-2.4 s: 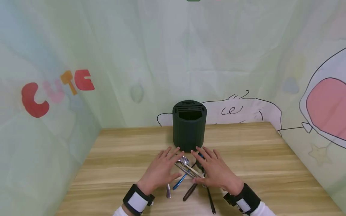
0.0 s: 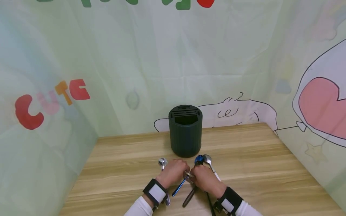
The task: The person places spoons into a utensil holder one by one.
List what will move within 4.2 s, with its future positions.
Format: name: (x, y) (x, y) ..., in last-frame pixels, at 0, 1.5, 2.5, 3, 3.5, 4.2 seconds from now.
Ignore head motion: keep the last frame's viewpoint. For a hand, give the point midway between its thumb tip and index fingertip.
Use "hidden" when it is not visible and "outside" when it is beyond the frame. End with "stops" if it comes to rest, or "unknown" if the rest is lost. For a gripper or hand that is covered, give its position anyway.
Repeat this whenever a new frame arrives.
cream-handled spoon: (188, 175) (185, 148) (183, 148) (185, 148) (188, 148) (189, 130)
left hand: (179, 171) (170, 143) (181, 152) (180, 149) (183, 148) (182, 133)
right hand: (186, 176) (185, 160) (182, 161) (184, 150) (181, 143) (182, 127)

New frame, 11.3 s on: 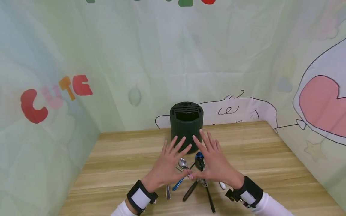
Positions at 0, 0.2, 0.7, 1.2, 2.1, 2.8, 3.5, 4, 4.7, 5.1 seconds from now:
small silver spoon with ornate handle: (188, 169) (188, 169) (188, 169) (188, 169) (195, 174) (196, 175) (194, 170) (194, 154) stops
left hand: (184, 157) (188, 162) (189, 167) (188, 169) (185, 171) (185, 172) (186, 164) (175, 136) (188, 150) (187, 151)

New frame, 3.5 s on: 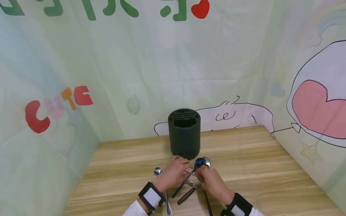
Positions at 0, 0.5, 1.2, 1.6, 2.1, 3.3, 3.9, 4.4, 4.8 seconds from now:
small silver spoon with ornate handle: (190, 173) (188, 156) (189, 153) (189, 155) (188, 155) (183, 125) (181, 112) stops
left hand: (185, 170) (172, 141) (185, 155) (185, 156) (184, 155) (179, 125) (176, 113) (175, 113) (175, 116)
right hand: (192, 176) (191, 164) (187, 164) (186, 166) (187, 154) (179, 122) (176, 110) (175, 111) (175, 114)

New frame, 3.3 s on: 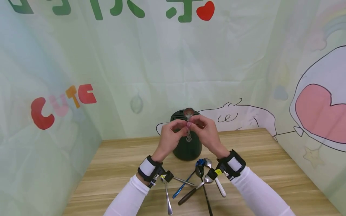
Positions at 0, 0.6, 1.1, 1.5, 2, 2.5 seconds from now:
small silver spoon with ornate handle: (189, 125) (186, 113) (185, 114) (184, 115) (183, 117) (183, 119)
left hand: (182, 126) (179, 114) (178, 113) (177, 116) (176, 120) (176, 120)
right hand: (182, 122) (179, 110) (178, 111) (178, 114) (176, 119) (176, 120)

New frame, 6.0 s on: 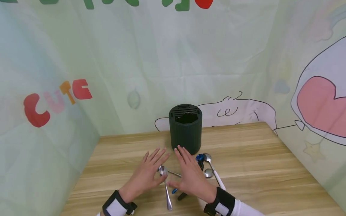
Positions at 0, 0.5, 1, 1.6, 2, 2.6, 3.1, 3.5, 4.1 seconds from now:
plain silver spoon with oval bowl: (166, 188) (166, 188) (167, 189) (166, 190) (165, 190) (164, 186) (166, 174) (170, 153) (177, 150)
left hand: (162, 164) (161, 178) (161, 183) (158, 186) (159, 189) (157, 185) (163, 172) (161, 149) (172, 146)
right hand: (164, 165) (160, 183) (160, 196) (164, 197) (164, 195) (164, 191) (166, 179) (169, 163) (173, 160)

